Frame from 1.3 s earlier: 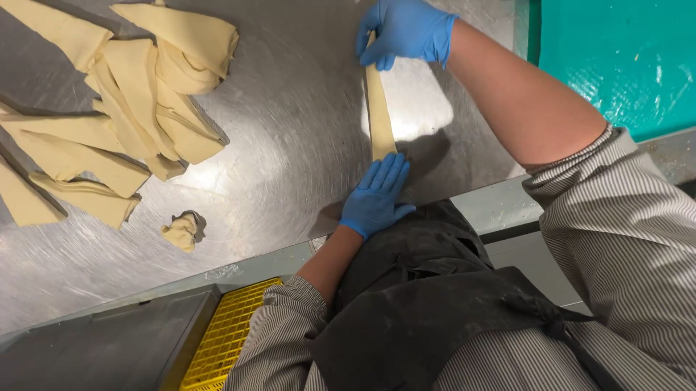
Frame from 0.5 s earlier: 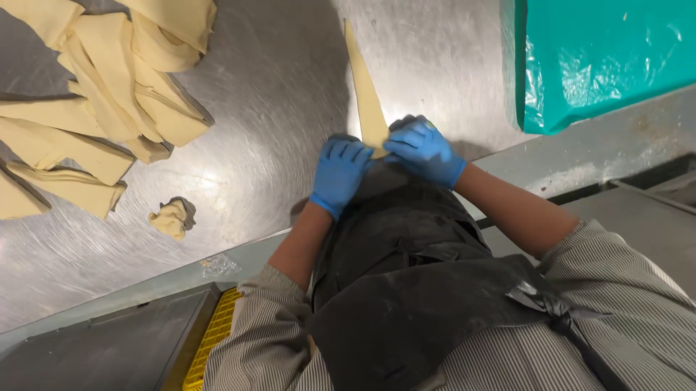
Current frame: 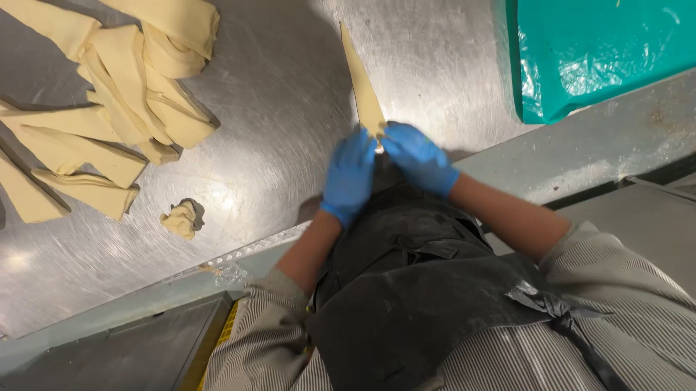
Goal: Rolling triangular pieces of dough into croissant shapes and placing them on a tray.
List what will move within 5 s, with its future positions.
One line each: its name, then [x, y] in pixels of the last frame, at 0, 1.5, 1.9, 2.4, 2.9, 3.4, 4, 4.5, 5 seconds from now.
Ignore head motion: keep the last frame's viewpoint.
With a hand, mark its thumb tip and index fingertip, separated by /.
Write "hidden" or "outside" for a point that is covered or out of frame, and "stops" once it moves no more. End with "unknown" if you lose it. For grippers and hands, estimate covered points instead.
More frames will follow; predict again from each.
triangular dough piece: [367, 103] [349, 86] [387, 176] [456, 233] [464, 233] [535, 218] [561, 213] [534, 212] [529, 216]
left hand: [367, 165]/[372, 140] [332, 179]/[314, 155] [353, 195]/[358, 185] [345, 251]/[348, 232] [386, 250]/[391, 225] [409, 221]/[413, 200] [443, 218]/[446, 201] [458, 223]/[461, 205] [463, 225]/[466, 209]
right hand: [394, 154]/[380, 142] [352, 112]/[345, 91] [403, 166]/[386, 153] [476, 226]/[450, 192] [489, 233]/[460, 188] [542, 224]/[507, 184] [579, 224]/[521, 183] [551, 217]/[512, 173] [544, 223]/[501, 191]

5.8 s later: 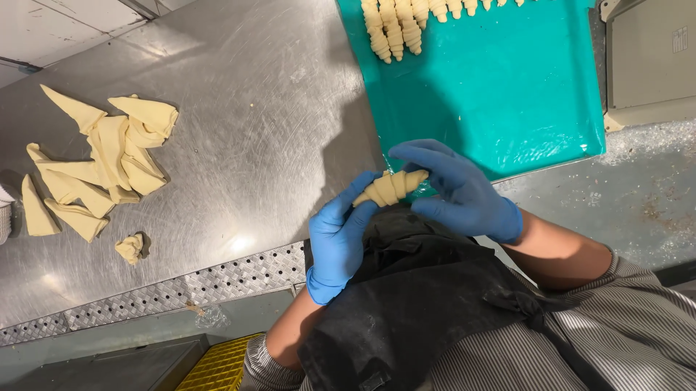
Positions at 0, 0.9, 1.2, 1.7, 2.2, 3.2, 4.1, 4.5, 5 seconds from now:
triangular dough piece: [390, 188] [433, 107] outside outside outside outside outside hidden hidden
triangular dough piece: [150, 113] [150, 113] [150, 113] [150, 113] [150, 113] [183, 43] [309, 60] [346, 79] [348, 133]
triangular dough piece: hidden hidden hidden hidden [176, 84] [185, 63] [309, 99] [346, 117] [321, 161]
triangular dough piece: hidden hidden hidden hidden [176, 84] [185, 63] [309, 99] [346, 117] [321, 161]
left hand: [373, 205]/[368, 179] [376, 179]/[356, 131] [343, 170]/[329, 143] [335, 170]/[330, 146] [213, 118]/[187, 106] [193, 59]/[180, 65] [297, 95]/[302, 89] [339, 146]/[339, 121] [301, 167]/[305, 162]
right hand: [414, 204]/[398, 154] [414, 159]/[400, 133] [453, 17]/[461, 5] [426, 18]/outside [451, 84]/[453, 69] [388, 140]/[387, 127] [339, 119]/[342, 91] [356, 147]/[358, 120] [376, 145]/[367, 143]

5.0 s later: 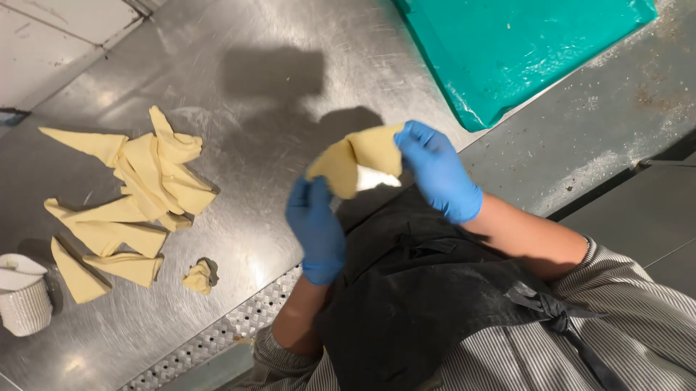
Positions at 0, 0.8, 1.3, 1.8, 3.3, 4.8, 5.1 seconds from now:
triangular dough piece: [376, 148] [357, 155] [350, 142] [347, 133] [346, 118] [336, 128] [342, 131]
triangular dough piece: [336, 167] [258, 183] stops
triangular dough piece: [336, 167] [258, 183] stops
left hand: [321, 182]/[323, 175] [353, 162]/[361, 153] [364, 179]/[370, 176] [400, 196]/[386, 155] [378, 186]/[356, 153] [397, 200]/[376, 167] [400, 201]/[379, 163]
right hand: [395, 143]/[385, 142] [366, 136]/[354, 136] [358, 139]/[350, 112] [348, 140]/[331, 107] unknown

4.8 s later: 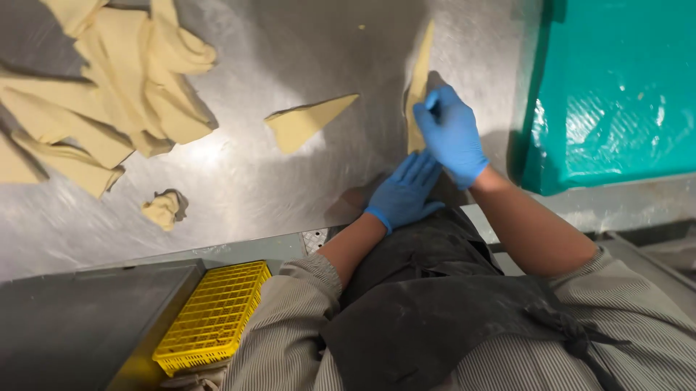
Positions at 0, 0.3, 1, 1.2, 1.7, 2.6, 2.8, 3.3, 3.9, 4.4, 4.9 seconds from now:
triangular dough piece: [416, 103] [424, 110] [416, 111] [420, 120] [409, 126] [411, 116] [419, 115] [411, 124] [485, 238] [552, 259] [566, 264]
left hand: [442, 206]/[437, 164] [447, 210]/[445, 162] [437, 205]/[440, 168] [419, 181]/[416, 158] [404, 173]/[404, 160] [400, 183]/[393, 152] [384, 195]/[372, 166] [387, 193]/[368, 165] [436, 230]/[441, 216] [469, 246]/[475, 227] [482, 242]/[487, 225]
right hand: [413, 112]/[427, 110] [418, 89]/[431, 71] unknown

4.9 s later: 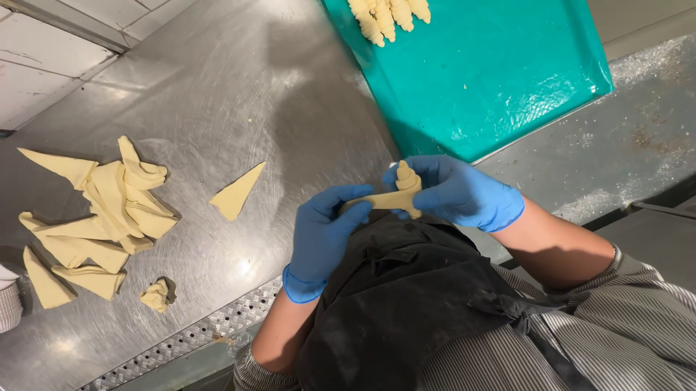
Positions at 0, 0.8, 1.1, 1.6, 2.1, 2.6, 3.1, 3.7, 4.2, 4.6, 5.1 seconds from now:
triangular dough piece: [405, 193] [415, 190] [415, 189] [402, 192] [398, 193] outside outside outside stops
triangular dough piece: [236, 193] [236, 193] [236, 193] [236, 193] [236, 193] [236, 193] [266, 174] [279, 195] [300, 201] [305, 203] [320, 191]
triangular dough piece: [236, 193] [236, 193] [236, 193] [236, 193] [236, 193] [236, 193] [266, 175] [280, 194] [304, 197] [309, 198] [301, 201]
left hand: [363, 208]/[366, 194] [360, 206]/[360, 191] [367, 203]/[369, 191] [378, 200]/[379, 190] [384, 188]/[378, 173] [344, 178]/[341, 164] [261, 188]/[243, 172] [279, 201]/[273, 194] [311, 226]/[307, 205] [314, 227]/[310, 207] [282, 224]/[287, 212]
right hand: [424, 202]/[395, 176] [426, 199]/[397, 175] [425, 198]/[398, 174] [416, 196]/[392, 175] [425, 175]/[406, 167] outside outside [345, 198]/[331, 182] [320, 231]/[311, 206] [331, 216]/[322, 202] [339, 182]/[327, 179]

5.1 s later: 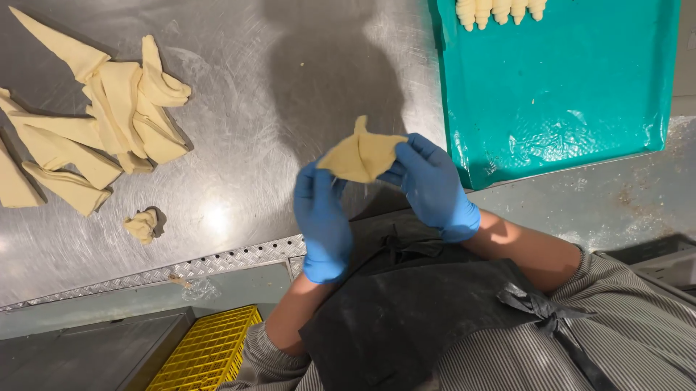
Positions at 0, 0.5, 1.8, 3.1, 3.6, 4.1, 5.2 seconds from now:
triangular dough piece: [377, 152] [416, 118] [382, 142] [383, 130] [378, 127] [377, 121] [372, 118]
triangular dough piece: [345, 159] [241, 138] stops
left hand: [327, 175]/[334, 164] [316, 163]/[333, 158] [397, 189]/[398, 164] [409, 191]/[409, 149] [407, 190]/[406, 147] [396, 173]/[391, 141] [381, 173]/[376, 143]
right hand: [399, 148]/[383, 143] [408, 151]/[399, 138] [374, 133]/[368, 125] [351, 40]/[347, 36] unknown

